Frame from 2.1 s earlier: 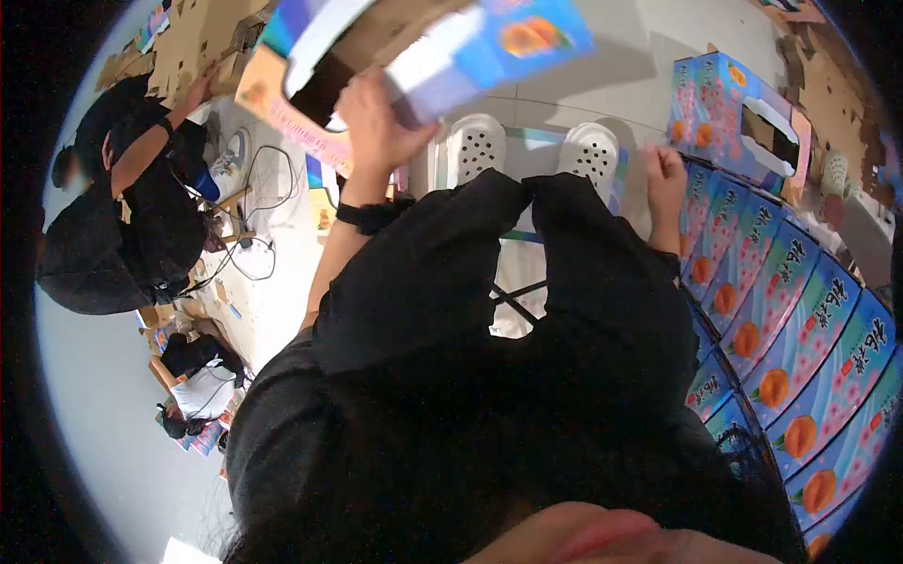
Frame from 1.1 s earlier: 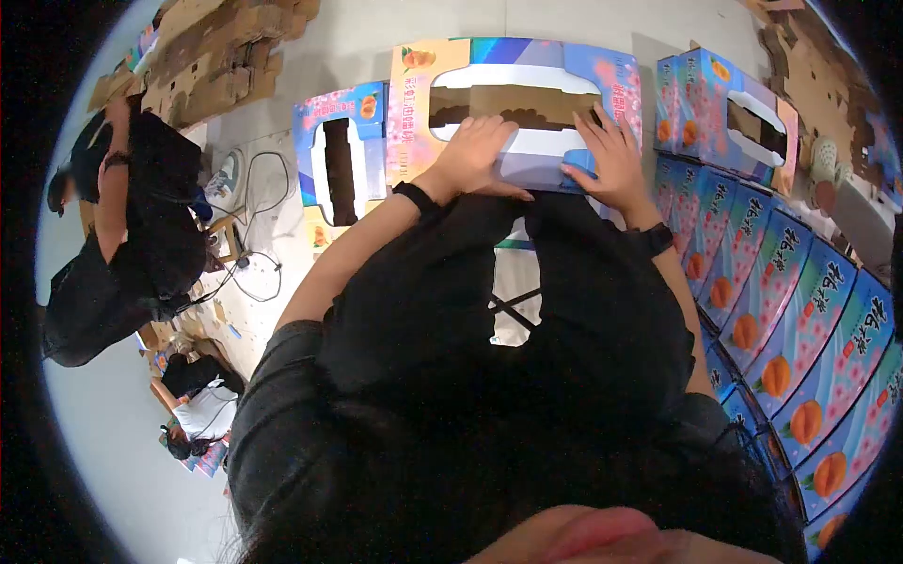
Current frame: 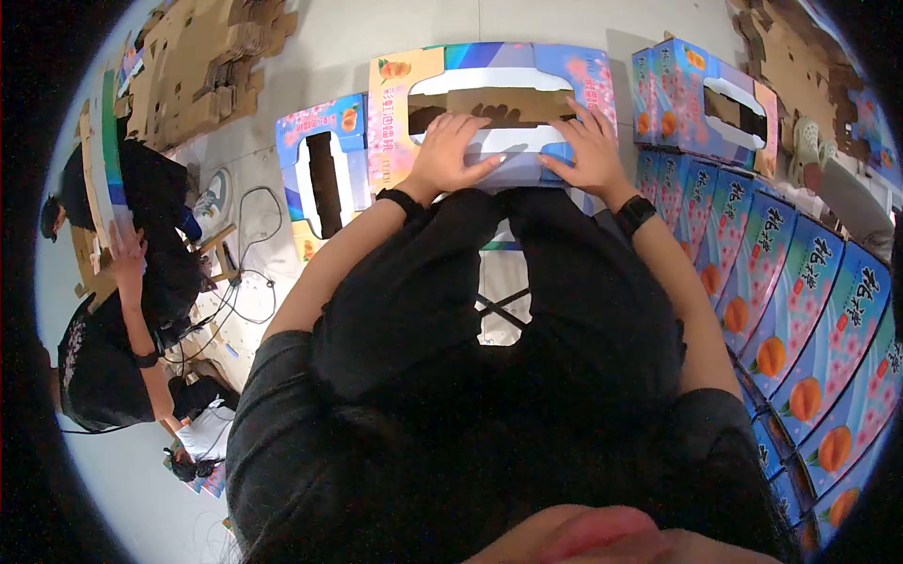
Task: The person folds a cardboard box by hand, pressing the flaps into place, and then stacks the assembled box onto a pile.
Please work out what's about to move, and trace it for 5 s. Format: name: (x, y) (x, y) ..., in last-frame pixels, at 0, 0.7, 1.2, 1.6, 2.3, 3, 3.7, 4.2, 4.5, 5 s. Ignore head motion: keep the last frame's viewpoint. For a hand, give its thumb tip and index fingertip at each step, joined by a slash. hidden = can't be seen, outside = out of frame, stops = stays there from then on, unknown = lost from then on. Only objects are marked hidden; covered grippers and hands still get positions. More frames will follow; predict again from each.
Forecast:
blue peach-print cardboard box: (491, 116) (487, 114) (489, 115) (486, 115) (487, 107) (482, 71) (474, 93) (481, 102) (508, 113) (497, 113)
left hand: (497, 159)/(487, 120) (494, 154)/(483, 121) (489, 147)/(481, 129) (489, 146)/(481, 130) (485, 147)/(483, 118) (484, 118)/(444, 67) (445, 173)/(408, 103) (441, 182)/(410, 108) (455, 185)/(451, 134) (441, 163)/(451, 154)
right hand: (546, 158)/(555, 121) (539, 157)/(554, 125) (540, 152)/(556, 127) (540, 151)/(556, 125) (532, 133)/(549, 120) (503, 83)/(510, 83) (569, 102)/(586, 94) (553, 107)/(568, 108) (578, 107)/(606, 102) (518, 160)/(527, 138)

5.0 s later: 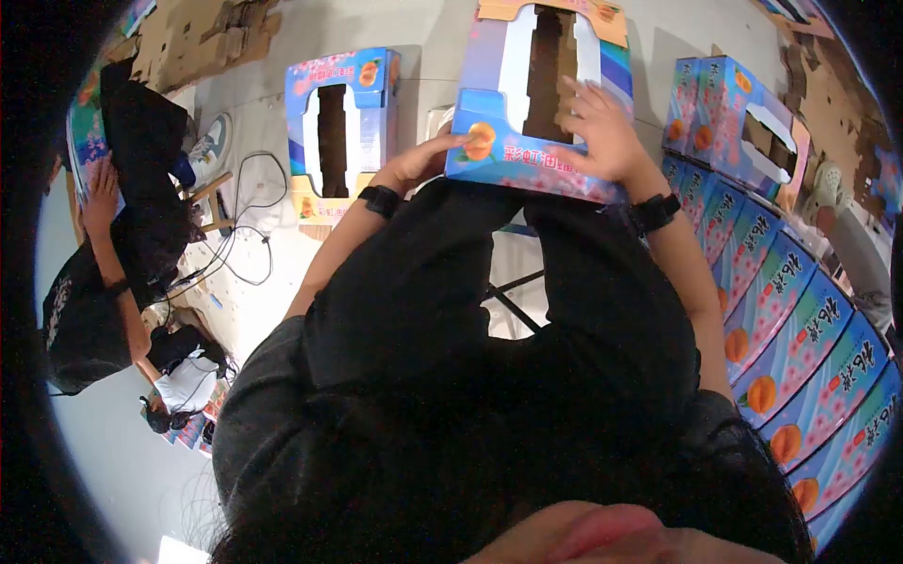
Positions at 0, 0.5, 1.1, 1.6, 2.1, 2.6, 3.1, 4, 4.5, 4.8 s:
blue peach-print cardboard box: (543, 96) (615, 71) (781, 105) (764, 108) (771, 117) (769, 128) stops
blue peach-print cardboard box: (339, 135) (339, 135) (339, 135) (339, 135) (339, 135) (339, 135) (339, 136) (331, 104) (465, 64) (593, 101)
left hand: (470, 138)/(478, 127) (410, 116)/(472, 133) (440, 115)/(484, 135) (438, 115)/(481, 134) (433, 116)/(473, 124) (390, 111)/(421, 117) (384, 174)/(344, 151) (310, 125)/(332, 143) (428, 58)/(409, 73) (532, 103)/(505, 102)
right hand: (554, 149)/(566, 127) (607, 99)/(643, 85) (754, 112)/(791, 117) (742, 117)/(773, 116) (739, 112)/(774, 101) (664, 99)/(687, 60) (556, 171)/(558, 129) (566, 151)/(566, 115) (586, 105)/(606, 57) (597, 107)/(616, 98)

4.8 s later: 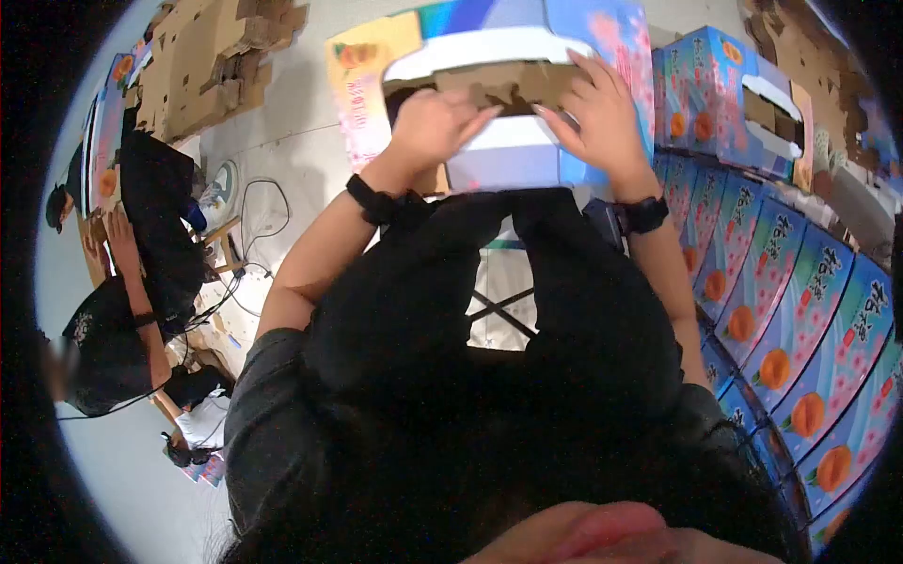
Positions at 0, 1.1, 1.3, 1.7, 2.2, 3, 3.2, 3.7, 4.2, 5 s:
blue peach-print cardboard box: (494, 96) (499, 112) (506, 109) (504, 108) (502, 92) (540, 95) (518, 102) (496, 110) (526, 84) (753, 76)
left hand: (489, 117)/(466, 121) (498, 144)/(482, 135) (508, 135)/(482, 142) (498, 130)/(482, 139) (506, 127)/(491, 87) (505, 137)/(466, 86) (470, 125)/(455, 95) (451, 131)/(458, 125) (412, 120)/(448, 123) (451, 137)/(455, 135)
right hand: (545, 109)/(563, 98) (541, 138)/(556, 125) (541, 134)/(560, 133) (546, 134)/(556, 123) (536, 135)/(554, 110) (522, 100)/(539, 99) (542, 112)/(551, 103) (514, 160)/(534, 143) (540, 120)/(571, 105) (761, 83)/(780, 83)

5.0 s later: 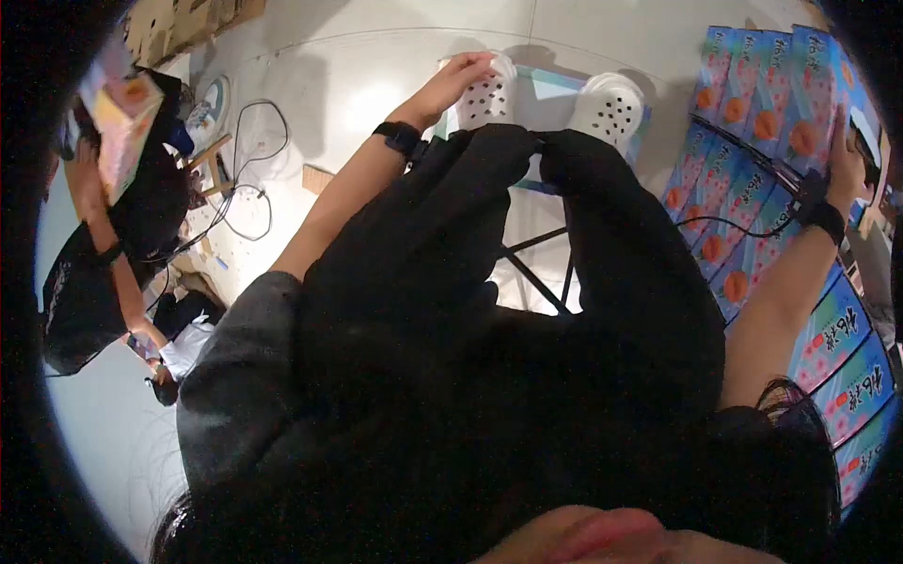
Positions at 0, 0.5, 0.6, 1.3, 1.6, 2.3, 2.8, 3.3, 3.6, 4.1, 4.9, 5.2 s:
blue peach-print cardboard box: (119, 113) (119, 113) (119, 113) (341, 54) (342, 46) (552, 31) (550, 40) (527, 8) (534, 33) (560, 44) (506, 33) (538, 25)
left hand: (490, 62)/(493, 60) (490, 66)/(497, 62) (497, 74)/(501, 71) (391, 94)/(336, 88) (396, 73)/(350, 80) (489, 86)/(480, 2) (495, 113)/(502, 42) (565, 81)/(545, 65) (558, 75)/(541, 68) (549, 72)/(539, 71) (553, 62)/(541, 65) (553, 59)/(542, 62)
right hand: (833, 114)/(848, 121) (801, 101)/(840, 102) (807, 113)/(843, 114) (634, 103)/(634, 91) (635, 100)/(637, 90) (671, 47)/(679, 31) (597, 74)/(614, 75) (607, 74)/(617, 72) (652, 14)/outside outside (608, 71)/(618, 51) (606, 82)/(617, 78)

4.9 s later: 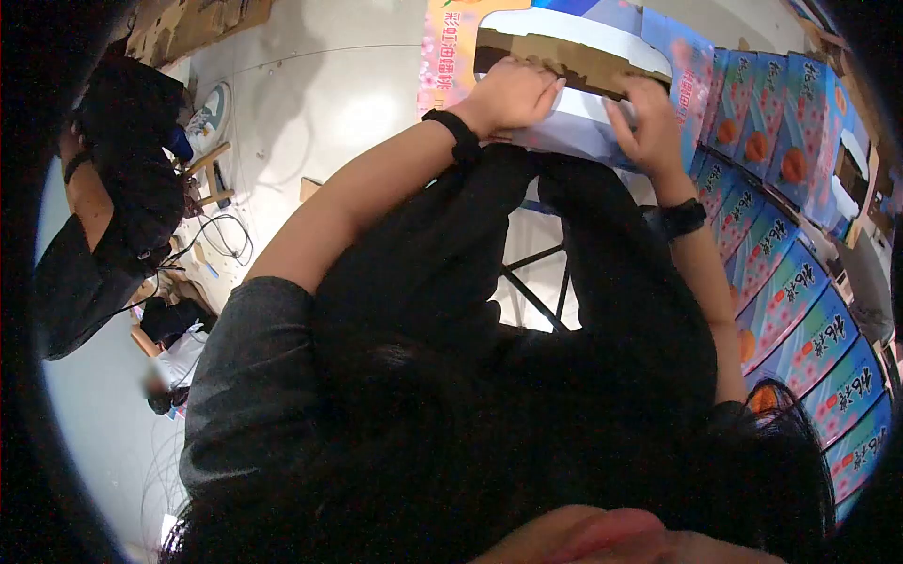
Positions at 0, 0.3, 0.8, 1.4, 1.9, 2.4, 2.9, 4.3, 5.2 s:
blue peach-print cardboard box: (564, 82) (566, 77) (566, 67) (571, 66) (570, 65) (552, 62) (614, 26) (809, 69) (853, 162)
left hand: (558, 86)/(546, 89) (559, 84)/(547, 86) (557, 87)/(545, 90) (560, 84)/(545, 89) (571, 101)/(539, 92) (529, 53)/(508, 54) (580, 142)/(606, 66) (460, 110)/(432, 73) (450, 114)/(434, 83)
right hand: (612, 98)/(621, 78) (608, 107)/(618, 103) (637, 95)/(664, 60) (640, 61)/(659, 21) (630, 138)/(653, 107) (584, 124)/(620, 121) (606, 68)/(610, 79) unknown

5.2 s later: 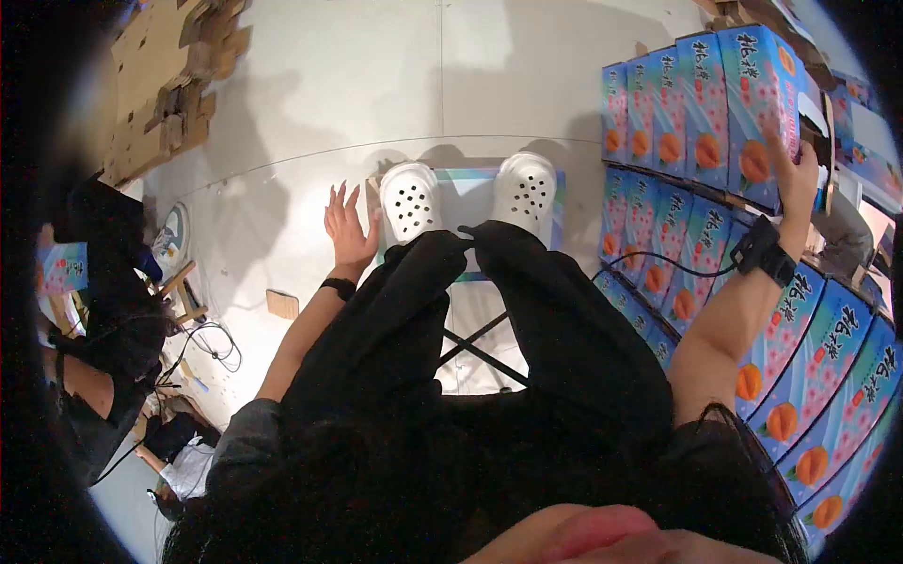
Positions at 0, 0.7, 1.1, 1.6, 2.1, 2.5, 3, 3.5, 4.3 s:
left hand: (377, 214)/(357, 188) (377, 216)/(359, 190) (374, 221)/(357, 196) (375, 220)/(359, 194) (369, 205)/(354, 179) (428, 217)/(412, 212) (436, 229)/(416, 208) (440, 233)/(422, 203) (431, 207)/(417, 202)
right hand: (768, 134)/(788, 138) (662, 69)/(660, 49) (678, 74)/(680, 48) (673, 75)/(679, 36) (555, 167)/(561, 148) (514, 216)/(543, 225) (501, 206)/(539, 211) (500, 205)/(538, 212) (523, 195)/(536, 214)

